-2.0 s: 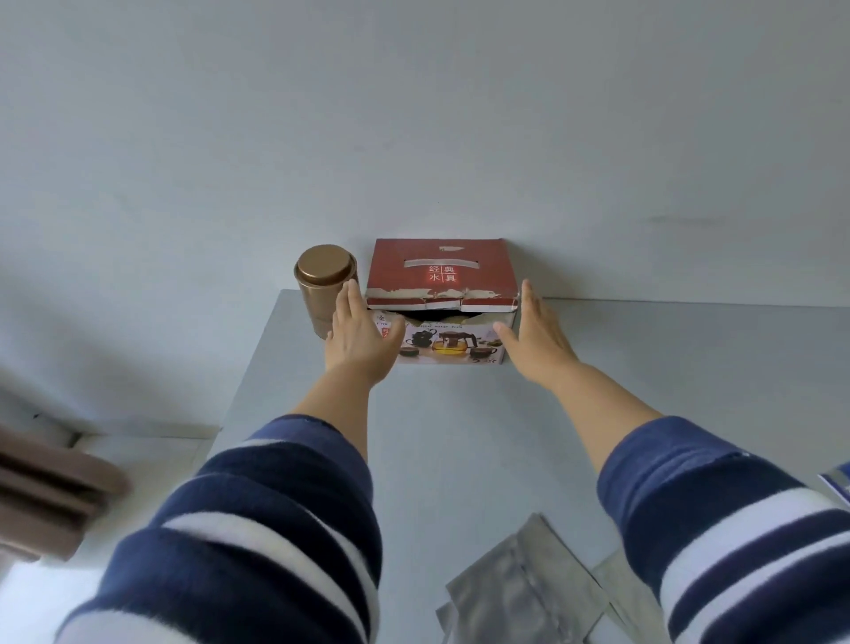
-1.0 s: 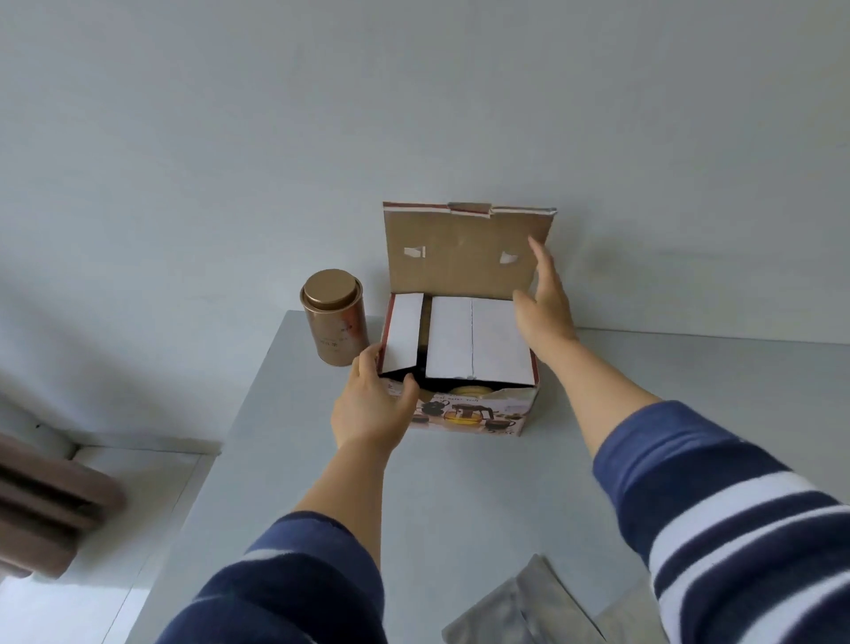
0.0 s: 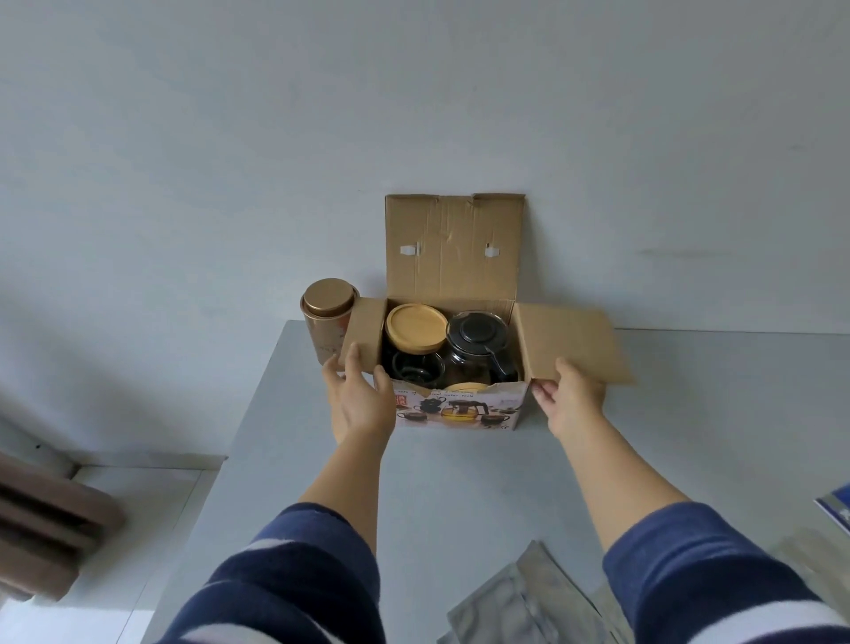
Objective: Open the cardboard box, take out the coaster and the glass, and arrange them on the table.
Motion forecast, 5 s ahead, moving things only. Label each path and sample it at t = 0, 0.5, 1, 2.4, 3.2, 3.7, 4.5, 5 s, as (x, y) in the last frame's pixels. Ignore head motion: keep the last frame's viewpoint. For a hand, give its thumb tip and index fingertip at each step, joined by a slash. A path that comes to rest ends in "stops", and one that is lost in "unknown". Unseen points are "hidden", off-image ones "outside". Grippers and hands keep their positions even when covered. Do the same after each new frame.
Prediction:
round wooden coaster: (416, 327) (416, 327) (421, 324) (394, 328) (605, 351) (601, 342) (606, 340) (636, 414)
round wooden coaster: (416, 337) (416, 337) (421, 334) (394, 339) (607, 362) (603, 351) stops
round wooden coaster: (466, 386) (466, 386) (464, 388) (510, 337) (721, 361) (686, 345) (682, 341) (727, 421)
round wooden coaster: hidden hidden hidden (514, 343) (724, 369) (689, 354) (682, 349) (682, 349)
left hand: (377, 364)/(355, 343) (374, 341)/(374, 324) (381, 328)/(385, 330) (374, 328)/(374, 346) (593, 358)/(602, 374) (597, 349)/(586, 358) (634, 353)/(579, 343) (668, 432)/(605, 411)
right hand: (555, 359)/(557, 362) (486, 355)/(469, 358) (471, 387)/(452, 386) (540, 337)/(539, 316) (747, 373)/(741, 364) (704, 357)/(700, 351) (668, 358)/(707, 345) (719, 444)/(760, 418)

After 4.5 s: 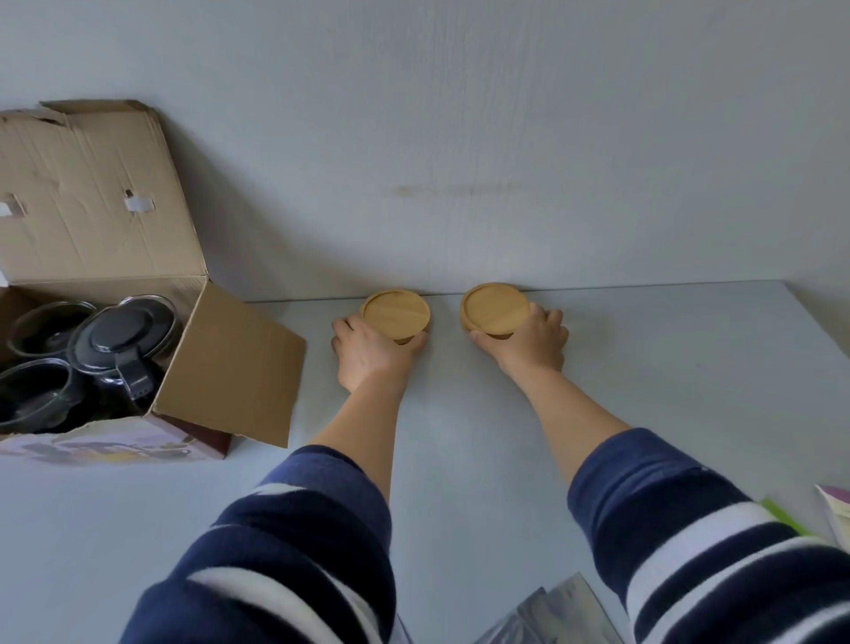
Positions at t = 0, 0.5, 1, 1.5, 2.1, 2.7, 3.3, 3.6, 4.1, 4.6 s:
round wooden coaster: (396, 313) (402, 418) (408, 430) stops
round wooden coaster: (497, 308) (523, 421) (507, 418) stops
glass cup with black handle: (53, 329) (53, 329) (53, 329) (53, 329) (48, 331) (95, 242) (461, 286) (493, 295) (499, 297) (499, 299)
glass cup with black handle: (32, 394) (32, 394) (32, 394) (32, 394) (39, 393) outside (319, 282) (386, 299) (392, 303) (388, 305)
left hand: (423, 331)/(359, 321) (429, 446)/(355, 420) (361, 403)/(309, 375) (17, 421)/outside (63, 409)/(5, 398) (24, 366)/outside (344, 302)/(295, 261) (406, 315)/(364, 281) (415, 323)/(361, 282) (226, 289)/(231, 261)
right hand: (471, 333)/(530, 310) (498, 455)/(565, 411) (454, 428)/(530, 362) (94, 353)/(144, 294) (2, 357)/(105, 328) (32, 264)/(137, 228) (425, 288)/(498, 289) (462, 298)/(518, 300) (466, 301)/(539, 292) (372, 305)/(422, 239)

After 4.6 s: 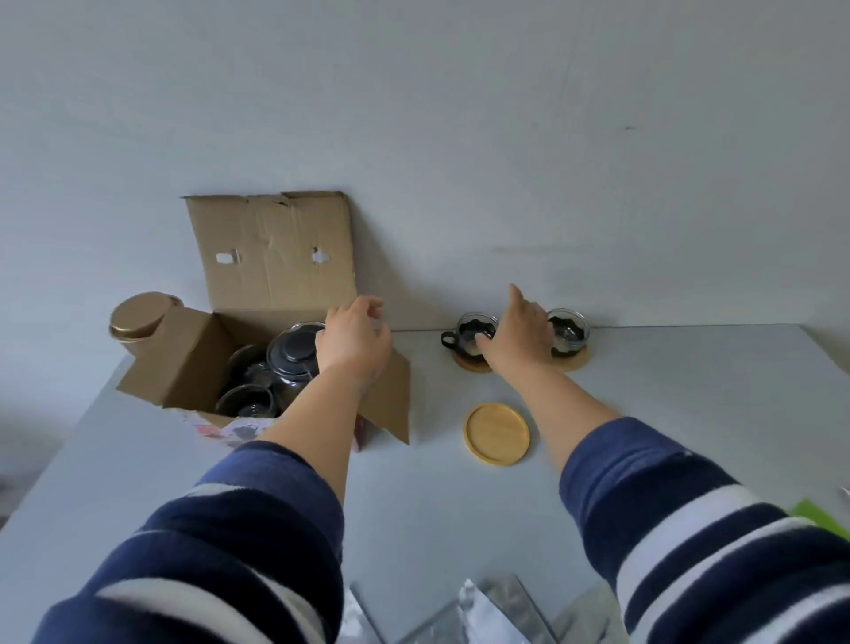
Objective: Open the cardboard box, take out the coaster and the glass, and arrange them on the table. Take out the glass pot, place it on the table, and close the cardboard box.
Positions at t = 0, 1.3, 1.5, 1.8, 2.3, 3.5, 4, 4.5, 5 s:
glass cup with black handle: (250, 364) (225, 320) (262, 297) (340, 323) (423, 341) (596, 418) stops
glass cup with black handle: (247, 402) (247, 402) (248, 389) (250, 368) (254, 327) (500, 428) stops
glass teapot with black lid: (295, 359) (295, 359) (295, 359) (295, 359) (295, 359) (295, 359) (295, 359) (292, 367) (273, 357)
left hand: (380, 318)/(379, 297) (243, 399)/(184, 364) (242, 399)/(228, 384) (241, 402)/(234, 391) (278, 353)/(233, 289) (518, 449)/(478, 384) (347, 366)/(321, 326) (205, 391)/(185, 354) (221, 402)/(203, 370)
right hand: (478, 332)/(515, 285) (198, 340)/(262, 305) (235, 307)/(292, 280) (315, 332)/(362, 323) (387, 347)/(455, 326) (570, 414)/(627, 401) (459, 372)/(485, 362) (314, 375)/(324, 379) (297, 348)/(319, 352)

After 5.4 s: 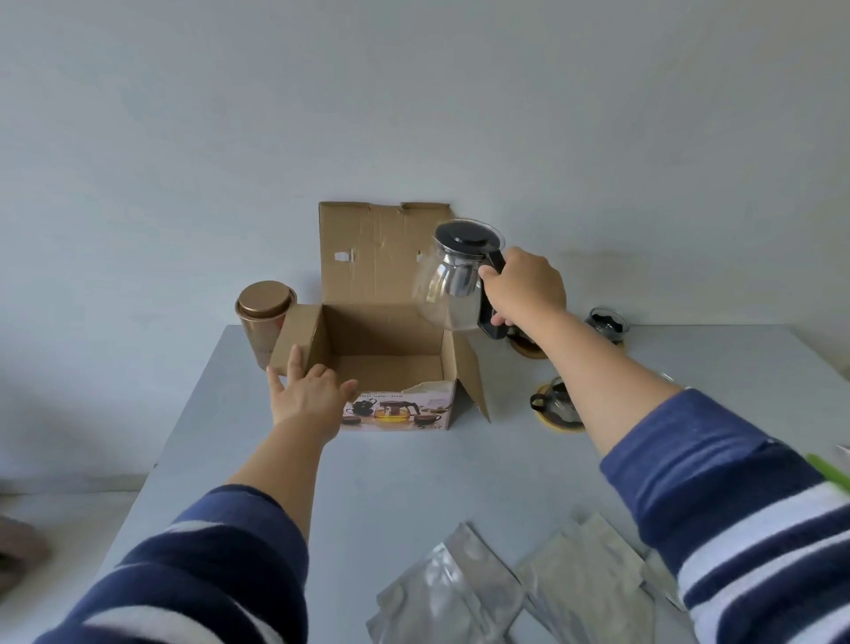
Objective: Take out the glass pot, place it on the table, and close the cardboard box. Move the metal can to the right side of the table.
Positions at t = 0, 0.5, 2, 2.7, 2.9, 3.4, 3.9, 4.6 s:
red-lidded cardboard box: (385, 361) (385, 361) (359, 399) (358, 404) (367, 404) (370, 398) (384, 334) (386, 331)
glass teapot with black lid: (460, 275) (498, 327) stops
left hand: (348, 375)/(335, 389) (327, 395)/(322, 402) (285, 424)/(266, 387) (299, 428)/(268, 391) (300, 428)/(268, 393) (309, 413)/(275, 382) (355, 344)/(329, 318) (306, 413)/(270, 383)
right hand: (491, 262)/(499, 275) (502, 328)/(514, 332) (488, 436)/(498, 410) (366, 387)/(377, 388) (417, 308)/(423, 314) (432, 290)/(435, 283) (433, 328)/(430, 306) (343, 367)/(327, 337)

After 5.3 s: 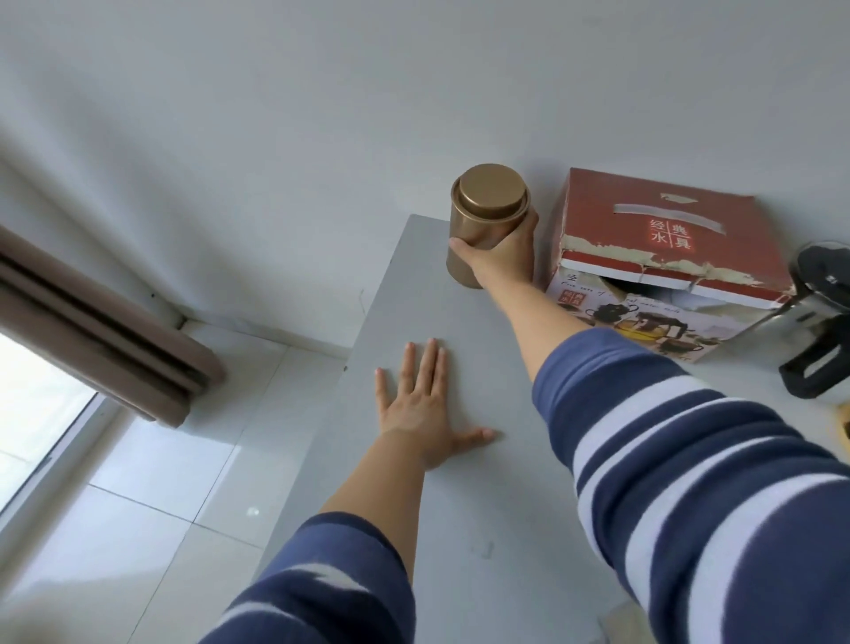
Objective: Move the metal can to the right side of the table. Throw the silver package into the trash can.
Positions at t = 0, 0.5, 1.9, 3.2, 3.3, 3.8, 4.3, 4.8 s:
bronze metal can: (486, 223) (498, 296) outside outside stops
bunch of silver foil packages: (622, 627) (622, 627) (622, 627) (622, 627) (622, 627) (671, 620) outside outside
left hand: (496, 429)/(438, 345) (500, 433)/(438, 350) outside/(830, 446) outside/(756, 496) outside/(728, 523) outside/(698, 599) outside/(814, 620) outside
right hand: (448, 241)/(516, 206) (462, 317)/(531, 259) outside outside outside outside outside outside

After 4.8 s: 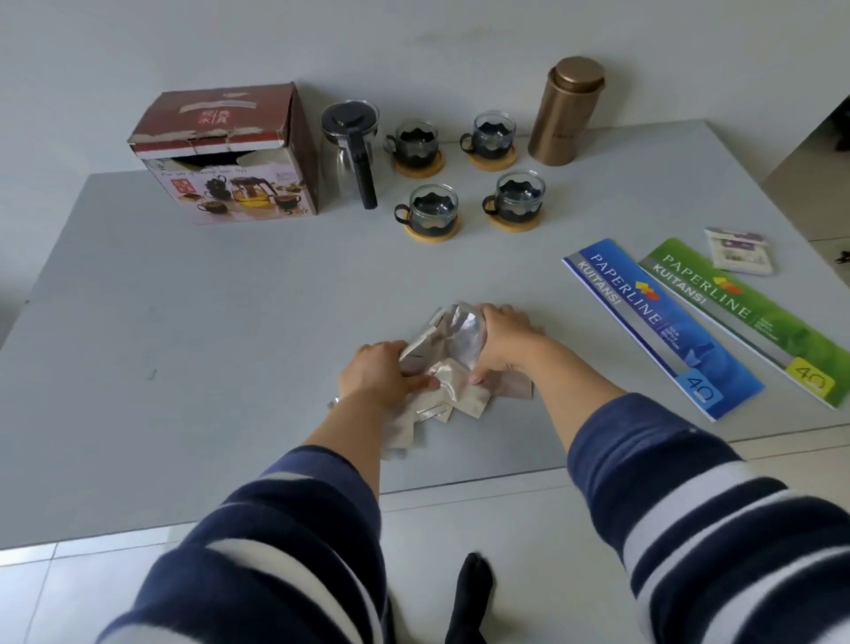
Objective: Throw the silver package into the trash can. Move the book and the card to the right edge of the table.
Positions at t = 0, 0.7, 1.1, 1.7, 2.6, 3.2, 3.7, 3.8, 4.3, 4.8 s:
bunch of silver foil packages: (409, 394) (425, 368) (688, 442) outside (754, 624) (754, 624) hidden hidden hidden hidden
bunch of silver foil packages: (471, 352) (566, 375) (801, 511) outside (753, 632) (753, 632) hidden hidden hidden hidden
blue Paperline receipt book: (660, 328) (660, 328) (660, 328) (660, 328) (660, 328) (660, 328) (647, 330) (640, 331) (649, 340) (631, 331)
green Paperline receipt book: (746, 319) (746, 319) (746, 319) (746, 319) (746, 319) (746, 319) (720, 312) (714, 311) (705, 319) (648, 323)
left hand: (436, 378)/(413, 360) (438, 343)/(430, 345) (732, 424)/(696, 414) outside outside/(846, 603) outside (606, 286)/(574, 260) (598, 287)/(561, 260) (599, 275)/(570, 256) (614, 235)/(602, 248)
right hand: (469, 378)/(481, 304) (558, 386)/(580, 380) (830, 547)/outside outside outside outside (729, 322)/(737, 293) (713, 325)/(747, 294) (709, 318)/(766, 275) (656, 299)/(697, 279)

